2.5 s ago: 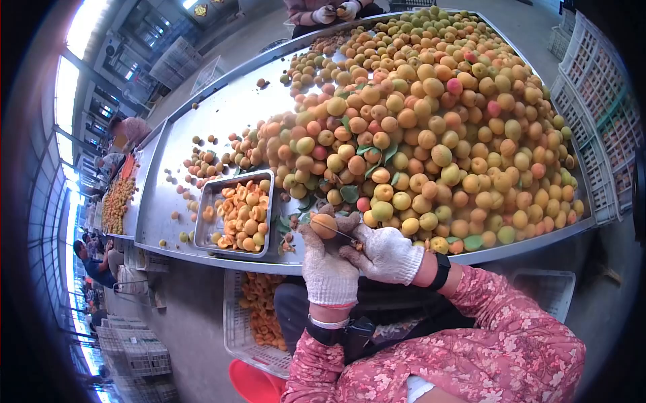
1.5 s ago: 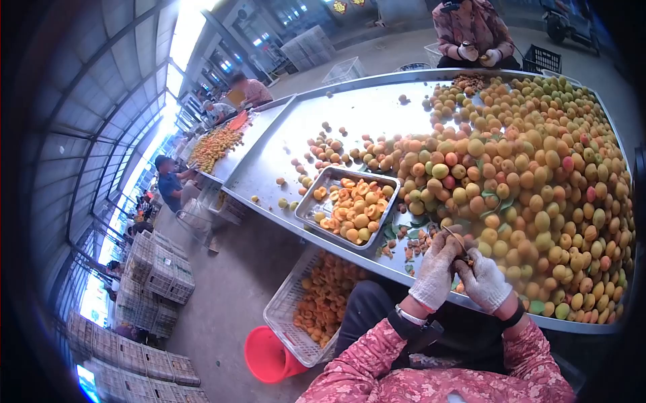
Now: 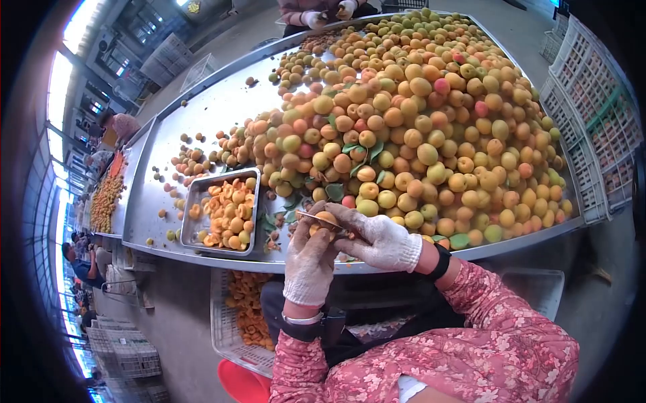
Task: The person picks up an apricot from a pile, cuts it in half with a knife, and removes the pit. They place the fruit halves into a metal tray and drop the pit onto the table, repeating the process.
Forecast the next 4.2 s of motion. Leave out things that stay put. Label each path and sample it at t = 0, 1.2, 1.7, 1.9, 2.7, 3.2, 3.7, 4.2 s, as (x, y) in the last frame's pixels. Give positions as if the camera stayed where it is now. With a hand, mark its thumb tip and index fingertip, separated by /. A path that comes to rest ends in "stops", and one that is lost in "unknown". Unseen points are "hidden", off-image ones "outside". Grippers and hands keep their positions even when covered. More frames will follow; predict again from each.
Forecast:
red-handled knife: (331, 225) (410, 176) (410, 177) (396, 193) (405, 170) (403, 166) (390, 166) (430, 144)
orange apricot: (324, 223) (358, 243) (362, 252) (360, 254) (364, 249) hidden hidden hidden
left hand: (322, 228)/(326, 206) (373, 243)/(361, 232) (378, 248)/(364, 239) (377, 248)/(362, 239) (375, 248)/(367, 231) (378, 244)/(374, 224) (362, 225)/(361, 218) (315, 229)/(314, 221)
right hand: (340, 244)/(329, 205) (377, 195)/(378, 182) (374, 202)/(376, 188) (367, 216)/(367, 195) (386, 177)/(378, 185) (387, 171)/(380, 180) (376, 182)/(369, 177) (414, 150)/(406, 153)

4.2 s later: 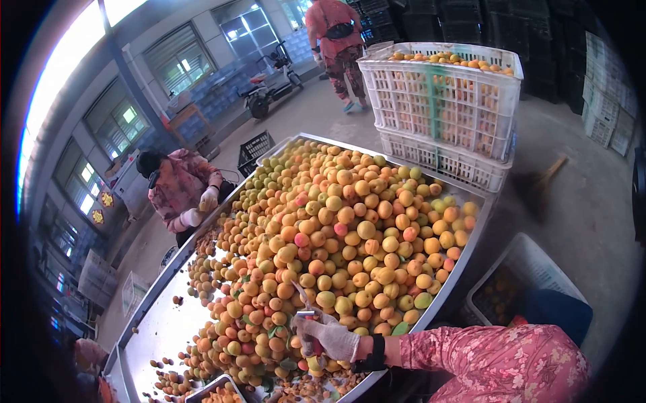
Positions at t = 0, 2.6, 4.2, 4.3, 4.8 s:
red-handled knife: (307, 307) (286, 365) (283, 384) (280, 384) (277, 370)
yellow apricot: (316, 363) (271, 383) (282, 391) (281, 390) (271, 382)
left hand: (285, 399)/(281, 394) (253, 386)/(268, 374) (265, 392)/(287, 384) (265, 390)/(282, 381) (275, 380)/(268, 372)
right hand: (298, 322)/(296, 325) (296, 372)/(293, 373) outside/(284, 395) (294, 398)/(289, 394) (283, 379)/(291, 389)

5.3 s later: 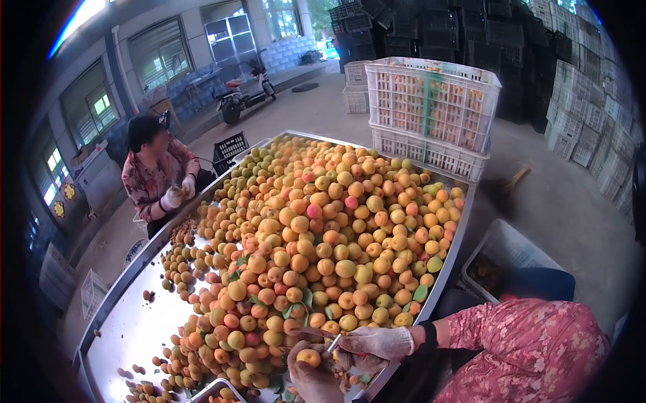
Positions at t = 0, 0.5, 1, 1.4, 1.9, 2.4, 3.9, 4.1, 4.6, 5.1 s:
red-handled knife: (330, 339) (324, 367) (333, 382) (331, 379) (327, 379) (315, 380) (311, 383) (313, 381) (318, 381) (313, 385)
yellow apricot: (308, 359) (287, 376) (298, 384) (299, 385) (299, 388) (294, 385) (299, 379) (297, 383) (299, 380) (302, 383)
left hand: (308, 361)/(307, 346) (282, 385)/(281, 360) (293, 394)/(290, 364) (295, 396)/(292, 363) (291, 398)/(296, 367) (273, 393)/(294, 366) (276, 385)/(303, 361) (285, 386)/(290, 365) (278, 386)/(298, 364) (286, 383)/(290, 367)
right hand: (342, 341)/(339, 363) (336, 380)/(337, 380) (346, 395)/(346, 385) (345, 388)/(346, 379) (336, 391)/(342, 384) (322, 394)/(332, 386) (321, 396)/(322, 383) (322, 395)/(329, 385) (323, 395)/(331, 385) (316, 394)/(324, 389)

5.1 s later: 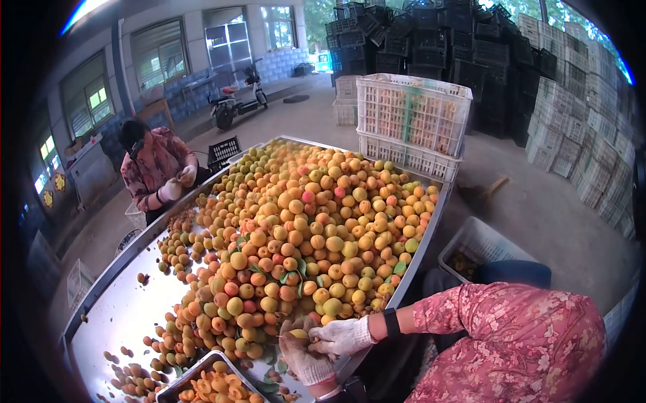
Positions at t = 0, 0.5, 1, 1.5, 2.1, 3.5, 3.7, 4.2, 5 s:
red-handled knife: (308, 340) (313, 337) (322, 326) (314, 329) (315, 319) (291, 279) (289, 287) (290, 278) (282, 299)
yellow apricot: (298, 337) (305, 335) (304, 326) (307, 329) (309, 323) (313, 330) (317, 337) (317, 331) (313, 340)
left hand: (284, 334)/(287, 322) (296, 334)/(292, 320) (302, 328)/(299, 314) (311, 331)/(301, 316) (305, 332)/(302, 318) (317, 328)/(310, 320) (321, 327)/(313, 320) (321, 328)/(311, 319) (317, 331)/(308, 324)
right hand: (311, 347)/(317, 346) (316, 341)/(332, 352) (331, 336)/(311, 309) (326, 337)/(307, 314) (321, 329)/(310, 321) (279, 308)/(275, 290) (282, 297)/(277, 288) (283, 294)/(279, 284) (276, 311)/(268, 297)

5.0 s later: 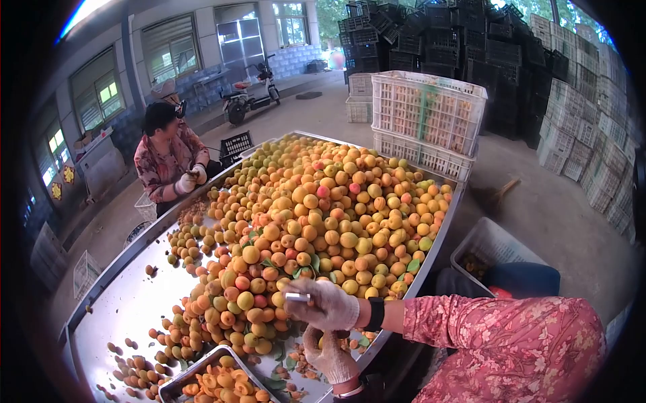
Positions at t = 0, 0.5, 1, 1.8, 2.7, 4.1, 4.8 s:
red-handled knife: (297, 294) (316, 257) (312, 297) (322, 257) (316, 278) (318, 277) (325, 265)
yellow apricot: (325, 337) (320, 323) (313, 327) (312, 330) (311, 337) hidden (323, 322)
left hand: (330, 327)/(321, 320) (319, 328)/(311, 320) (300, 331)/(296, 320) (325, 327)/(309, 316) (326, 327)/(315, 322) (336, 327)/(318, 315) (330, 324)/(321, 312)
right hand: (290, 307)/(283, 291) (306, 269)/(301, 270) (311, 314)/(308, 306) (302, 281)/(300, 271) (294, 304)/(291, 288) (302, 273)/(307, 285) (315, 259)/(317, 271)

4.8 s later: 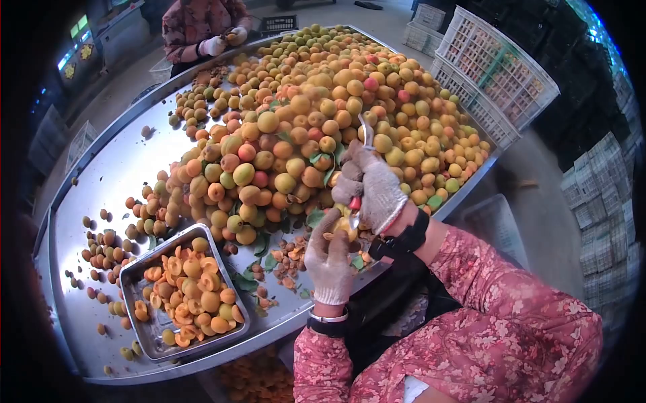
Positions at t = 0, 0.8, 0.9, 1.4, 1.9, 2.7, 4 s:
red-handled knife: (363, 156) (337, 219) (325, 232) (311, 232) (189, 229) (245, 249) (234, 243)
yellow apricot: (344, 227) (327, 237) (321, 238) (312, 229) (186, 298) stops
left hand: (342, 231)/(334, 213) (292, 229)/(317, 217) (288, 231)/(314, 217) (279, 235)/(304, 216) (301, 247)/(286, 233) (320, 249)/(315, 241) (304, 243)/(303, 232)
right hand: (354, 145)/(352, 160) (337, 235)/(327, 214) (335, 241)/(324, 222) (316, 247)/(306, 219) (206, 266)/(206, 245) (249, 244)/(249, 239) (249, 235)/(238, 227)

